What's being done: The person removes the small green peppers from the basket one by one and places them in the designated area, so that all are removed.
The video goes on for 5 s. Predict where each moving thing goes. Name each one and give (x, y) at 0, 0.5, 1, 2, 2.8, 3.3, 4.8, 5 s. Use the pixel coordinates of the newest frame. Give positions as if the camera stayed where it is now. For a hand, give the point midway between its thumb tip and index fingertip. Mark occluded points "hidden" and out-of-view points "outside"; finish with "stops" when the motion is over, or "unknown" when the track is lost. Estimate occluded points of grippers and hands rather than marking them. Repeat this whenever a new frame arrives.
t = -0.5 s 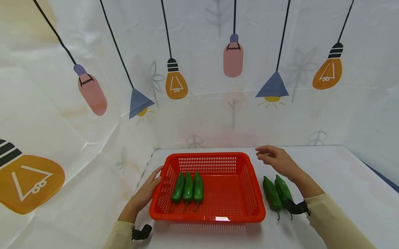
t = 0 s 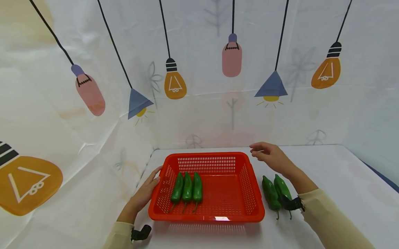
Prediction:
right hand: (253, 152) (245, 152) (238, 152) (224, 155) (213, 162) (208, 167) (199, 183) (199, 184)

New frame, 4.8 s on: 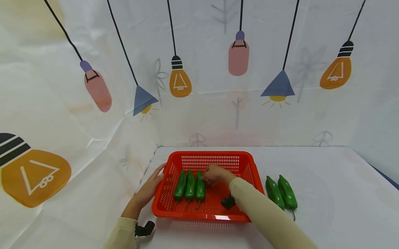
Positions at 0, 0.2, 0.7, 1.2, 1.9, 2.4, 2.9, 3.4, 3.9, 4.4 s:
small green pepper: (200, 187) (201, 187) (202, 186) (203, 183) (208, 179) (216, 175) (222, 174) (228, 173) (234, 172) (241, 172)
right hand: (202, 181) (202, 182) (203, 181) (202, 177) (206, 172) (214, 170) (221, 169) (226, 167) (233, 165) (240, 165)

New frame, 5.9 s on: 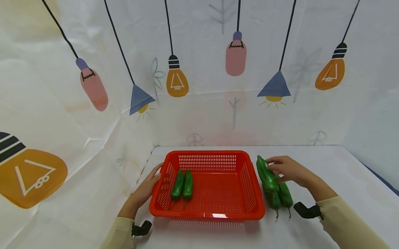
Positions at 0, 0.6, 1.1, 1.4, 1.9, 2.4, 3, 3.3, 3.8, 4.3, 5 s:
small green pepper: (267, 175) (276, 179) (284, 183) (287, 185) (294, 186) (296, 189) stops
right hand: (268, 168) (279, 172) (287, 175) (291, 177) (297, 180) (300, 183) (298, 187) (299, 186) (301, 173) (289, 165) (276, 160)

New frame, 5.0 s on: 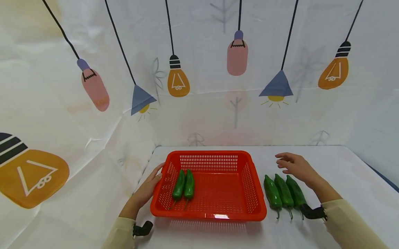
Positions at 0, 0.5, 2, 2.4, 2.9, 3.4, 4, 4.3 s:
right hand: (278, 161) (270, 157) (241, 152) (230, 153) (221, 156) (212, 161) (203, 166) (200, 171)

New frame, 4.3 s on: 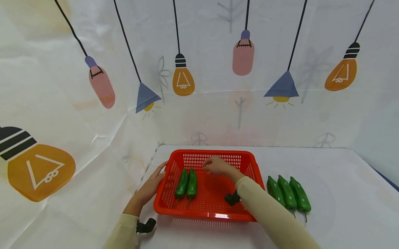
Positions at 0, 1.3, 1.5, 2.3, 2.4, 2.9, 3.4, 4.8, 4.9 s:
small green pepper: (192, 184) (192, 184) (192, 184) (194, 183) (194, 183) (196, 180) (200, 177) (215, 173) (217, 173)
right hand: (203, 170) (194, 178) (194, 179) (195, 178) (195, 178) (197, 174) (201, 171) (216, 167) (217, 167)

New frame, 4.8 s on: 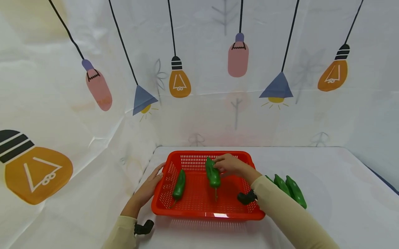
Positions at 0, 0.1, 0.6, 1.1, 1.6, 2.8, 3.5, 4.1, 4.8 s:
small green pepper: (213, 173) (214, 173) (221, 172) (228, 170) (236, 168) (263, 172) (281, 176) (294, 182) (305, 188)
right hand: (213, 167) (214, 168) (220, 166) (227, 162) (237, 160) (267, 164) (286, 170) (300, 176) (309, 181)

